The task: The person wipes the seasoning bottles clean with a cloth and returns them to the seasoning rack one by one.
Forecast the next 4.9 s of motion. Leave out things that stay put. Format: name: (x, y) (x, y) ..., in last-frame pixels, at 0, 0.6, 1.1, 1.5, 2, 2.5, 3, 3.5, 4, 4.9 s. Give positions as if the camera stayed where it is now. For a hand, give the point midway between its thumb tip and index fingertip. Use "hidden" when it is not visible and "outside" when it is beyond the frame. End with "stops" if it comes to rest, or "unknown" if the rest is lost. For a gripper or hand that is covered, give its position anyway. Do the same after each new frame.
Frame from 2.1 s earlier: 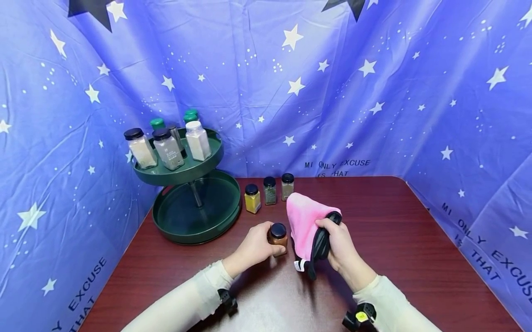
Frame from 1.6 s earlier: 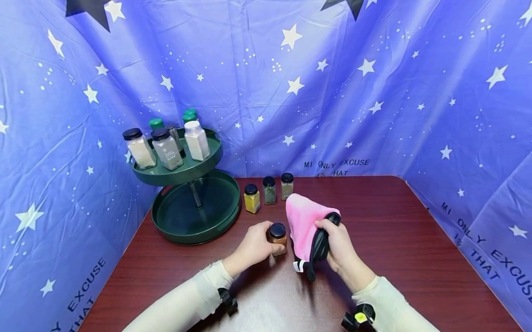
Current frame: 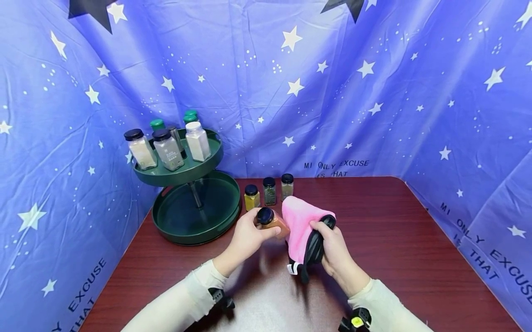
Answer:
orange-brown spice jar with black lid: (273, 223) (274, 220) (278, 220) (278, 218) (272, 210) (276, 217) (275, 214) (272, 217) (276, 216) (266, 211)
left hand: (283, 223) (283, 219) (287, 220) (287, 219) (281, 210) (285, 219) (284, 215) (281, 218) (286, 217) (276, 212)
right hand: (318, 224) (315, 218) (315, 221) (315, 221) (319, 222) (315, 217) (310, 225) (321, 217) (309, 218) (314, 218)

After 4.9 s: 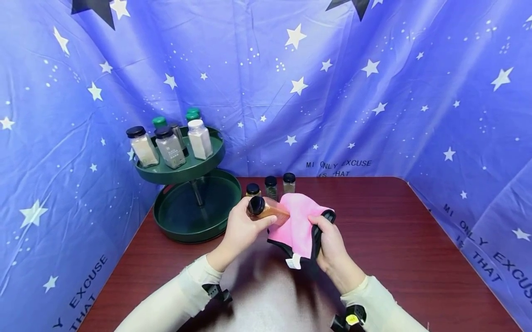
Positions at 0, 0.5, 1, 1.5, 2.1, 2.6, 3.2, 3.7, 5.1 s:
orange-brown spice jar with black lid: (268, 210) (269, 218) (266, 219) (258, 215) (236, 207) (216, 202) (202, 200) hidden (182, 201)
pink and black cloth: (300, 228) (307, 222) (310, 223) (309, 228) (310, 228) (309, 229) (309, 231) hidden (318, 229)
left hand: (278, 211) (278, 220) (275, 221) (268, 215) (245, 207) (224, 201) (208, 199) unknown
right hand: (316, 218) (319, 215) (323, 217) (325, 223) stops

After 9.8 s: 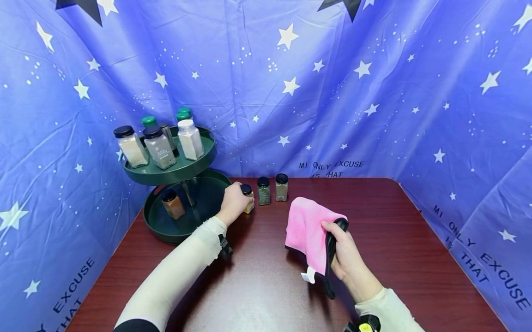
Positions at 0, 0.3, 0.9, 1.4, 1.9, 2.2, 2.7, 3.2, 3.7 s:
yellow spice jar with black lid: (248, 199) (248, 200) (251, 205) (253, 217) (259, 229) (264, 236) (269, 242) stops
pink and black cloth: (313, 233) (315, 233) (316, 233) (314, 232) (313, 231) (312, 231) (309, 230) (306, 228) (296, 224)
left hand: (255, 194) (256, 195) (261, 200) (263, 212) (269, 223) (274, 230) (280, 237) (279, 238) (279, 243)
right hand: (329, 224) (330, 225) (331, 226) (330, 225) (330, 226) (328, 225) (325, 225) (320, 221) (309, 217)

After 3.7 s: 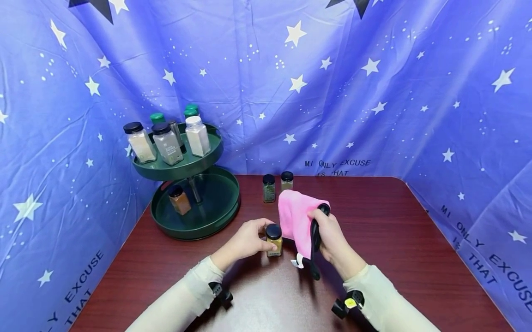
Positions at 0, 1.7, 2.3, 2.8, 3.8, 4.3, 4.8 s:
pink and black cloth: (302, 221) (275, 230) (266, 224) (272, 231) (273, 231) (275, 226) (271, 230)
right hand: (315, 215) (287, 243) (276, 228) (284, 241) (286, 239) (289, 228) (281, 238)

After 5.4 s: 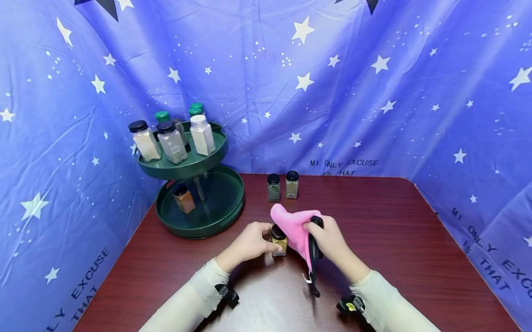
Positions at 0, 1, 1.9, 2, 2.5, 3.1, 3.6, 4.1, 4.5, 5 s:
pink and black cloth: (298, 231) (297, 235) (298, 231) (300, 225) (297, 238) (299, 225) (302, 221) (306, 220) (308, 220) (298, 223)
right hand: (313, 229) (308, 228) (312, 223) (313, 218) (308, 232) (313, 217) (317, 214) (320, 213) (323, 213) (313, 216)

